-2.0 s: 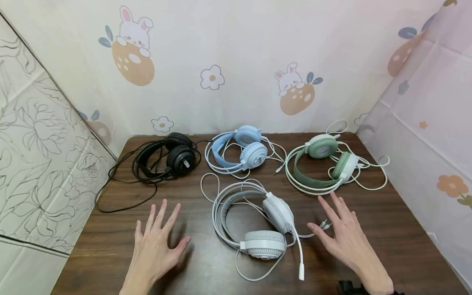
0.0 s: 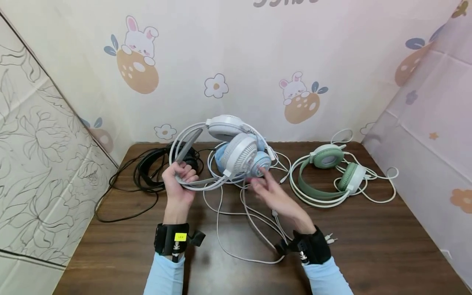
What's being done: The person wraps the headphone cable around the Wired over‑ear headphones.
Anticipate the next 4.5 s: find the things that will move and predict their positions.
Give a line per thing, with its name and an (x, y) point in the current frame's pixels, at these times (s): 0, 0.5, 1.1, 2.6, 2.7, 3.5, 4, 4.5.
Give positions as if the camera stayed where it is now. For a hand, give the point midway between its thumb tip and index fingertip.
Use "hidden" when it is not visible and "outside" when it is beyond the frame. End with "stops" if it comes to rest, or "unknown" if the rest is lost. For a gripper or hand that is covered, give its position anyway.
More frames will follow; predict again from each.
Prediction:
white over-ear headphones with cable: (223, 152) (212, 157) (234, 173) (223, 160) (226, 160) (227, 160) (237, 174) (253, 196)
left hand: (187, 173) (175, 170) (211, 170) (193, 168) (196, 166) (200, 163) (218, 168) (225, 184)
right hand: (265, 171) (291, 178) (276, 179) (254, 206) (255, 209) (282, 215) (275, 193) (289, 168)

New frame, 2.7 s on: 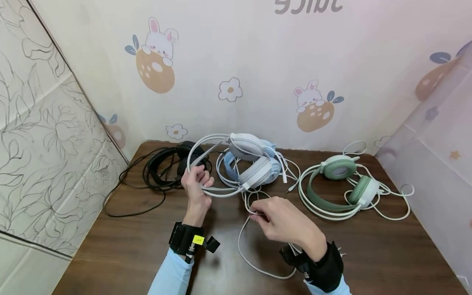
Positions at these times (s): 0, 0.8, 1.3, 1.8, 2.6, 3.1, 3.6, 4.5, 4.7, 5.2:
white over-ear headphones with cable: (236, 164) (237, 165) (247, 180) (261, 205) (237, 164) (216, 160) (220, 162) (239, 185) (240, 196) (248, 203)
left hand: (206, 169) (211, 167) (228, 173) (235, 189) (196, 175) (184, 173) (193, 165) (223, 177) (228, 183) (231, 189)
right hand: (264, 218) (292, 227) (287, 203) (302, 178) (281, 183) (249, 212) (260, 206) (277, 198) (285, 190) (291, 183)

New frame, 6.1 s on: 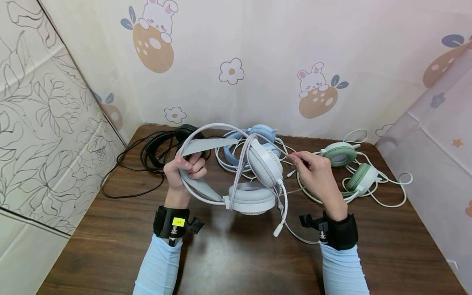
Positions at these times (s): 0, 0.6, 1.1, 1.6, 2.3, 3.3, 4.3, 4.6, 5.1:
white over-ear headphones with cable: (236, 169) (229, 152) (218, 144) (219, 145) (219, 149) (234, 167) (246, 187) (244, 190) (241, 184)
left hand: (196, 164) (183, 158) (176, 159) (179, 159) (189, 155) (220, 162) (226, 177) (220, 178) (199, 173)
right hand: (299, 159) (292, 162) (273, 180) (248, 200) (250, 199) (265, 192) (284, 172) (290, 169) (298, 161)

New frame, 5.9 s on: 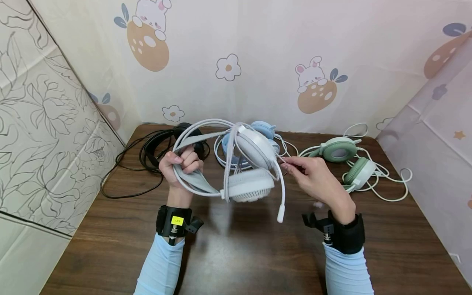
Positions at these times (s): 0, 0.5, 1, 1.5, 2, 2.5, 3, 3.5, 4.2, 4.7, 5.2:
white over-ear headphones with cable: (230, 161) (214, 150) (219, 150) (216, 147) (218, 150) (211, 148) (223, 156) (242, 168) (248, 180) (250, 191) (257, 213)
left hand: (183, 158) (173, 157) (176, 157) (176, 158) (178, 157) (180, 156) (194, 159) (217, 166) (224, 172) (221, 178) (225, 187)
right hand: (292, 165) (282, 166) (269, 189) (247, 203) (250, 206) (253, 200) (262, 193) (269, 184) (274, 158) (268, 169) (268, 182)

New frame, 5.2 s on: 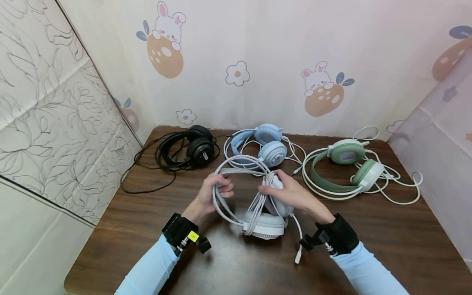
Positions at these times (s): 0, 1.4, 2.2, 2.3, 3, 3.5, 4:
white over-ear headphones with cable: (253, 198) (408, 230) stops
green over-ear headphones with cable: (344, 169) (344, 169) (338, 183) (337, 186) (257, 182) (250, 182) (238, 175)
left hand: (232, 183) (201, 198) (195, 199) (197, 199) (237, 185) (224, 191) (206, 181)

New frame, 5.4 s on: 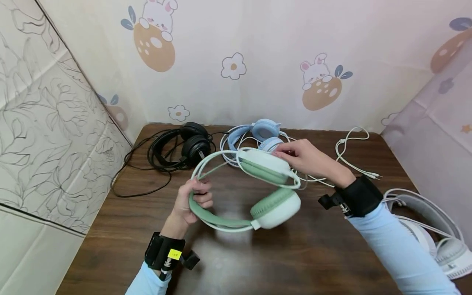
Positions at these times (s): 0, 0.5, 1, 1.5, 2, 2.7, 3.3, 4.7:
green over-ear headphones with cable: (248, 190) (226, 133) (220, 130) (227, 141) (246, 163) (249, 167) (258, 190) (247, 166)
left hand: (208, 189) (194, 159) (184, 151) (194, 152) (222, 160) (220, 164) (236, 174) (206, 161)
right hand: (282, 157) (270, 176) (271, 189) (272, 191) (274, 185) (290, 176) (303, 167) (304, 166)

